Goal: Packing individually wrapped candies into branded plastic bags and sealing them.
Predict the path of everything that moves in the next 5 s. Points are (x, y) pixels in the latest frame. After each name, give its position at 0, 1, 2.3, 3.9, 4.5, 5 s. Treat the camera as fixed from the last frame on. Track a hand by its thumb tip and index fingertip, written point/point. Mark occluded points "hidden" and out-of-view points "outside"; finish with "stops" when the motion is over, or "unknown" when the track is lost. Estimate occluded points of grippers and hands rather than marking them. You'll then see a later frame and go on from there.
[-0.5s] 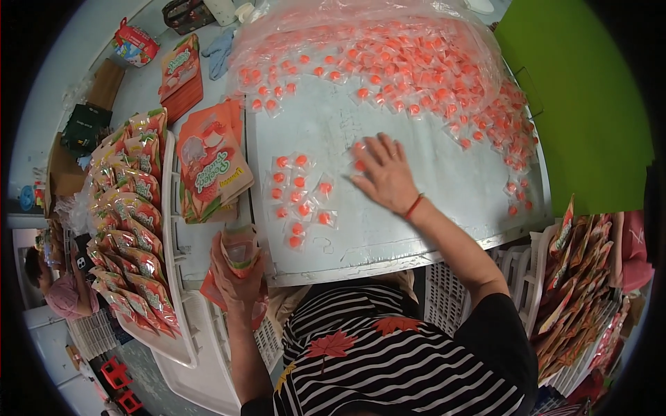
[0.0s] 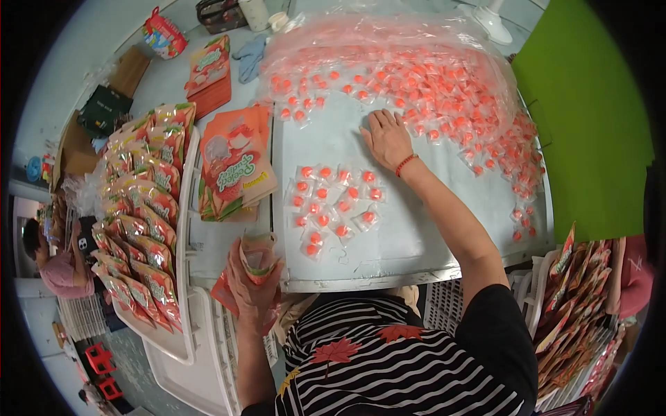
orange branded candy pouch: (253, 279) (271, 241) (266, 235) (250, 231) (262, 221) (262, 217)
first handful of wrapped red candies: (349, 206) (324, 187) (283, 240) hidden hidden hidden
second handful of wrapped red candies: (315, 220) (315, 220) hidden (318, 190) (293, 176) (284, 195)
left hand: (274, 266)/(236, 239) (314, 238)/(281, 203) (323, 243)/(279, 205) (290, 230)/(240, 202) (304, 213)/(258, 184) (307, 212)/(254, 181)
right hand: (363, 132)/(369, 119) (339, 169)/(339, 172) (299, 269)/(310, 235) (312, 194)/(314, 188) (291, 168)/(289, 170) (298, 178)/(293, 183)

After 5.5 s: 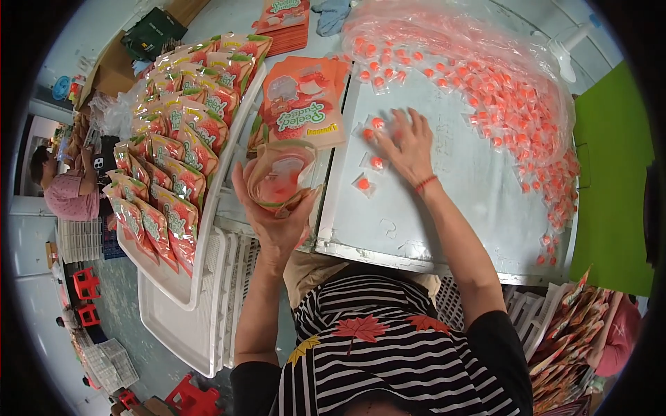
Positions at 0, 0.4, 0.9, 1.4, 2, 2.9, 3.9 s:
orange branded candy pouch: (281, 187) (276, 188) (318, 173) (316, 173) (313, 171) (322, 165) (320, 190)
third handful of wrapped red candies: (377, 137) (372, 143) (398, 156) (350, 153) hidden hidden hidden
left hand: (311, 193)/(233, 166) (309, 196)/(233, 167) (363, 182)/(315, 137) (369, 177)/(326, 135) (367, 177)/(319, 132) (377, 185)/(311, 139) (278, 171)/(294, 165)
right hand: (377, 140)/(394, 116) (365, 152)/(367, 134) (396, 135)/(403, 137) (353, 136)/(363, 138) (337, 134)/(335, 123) (348, 170)/(357, 156) (367, 188)/(378, 172)

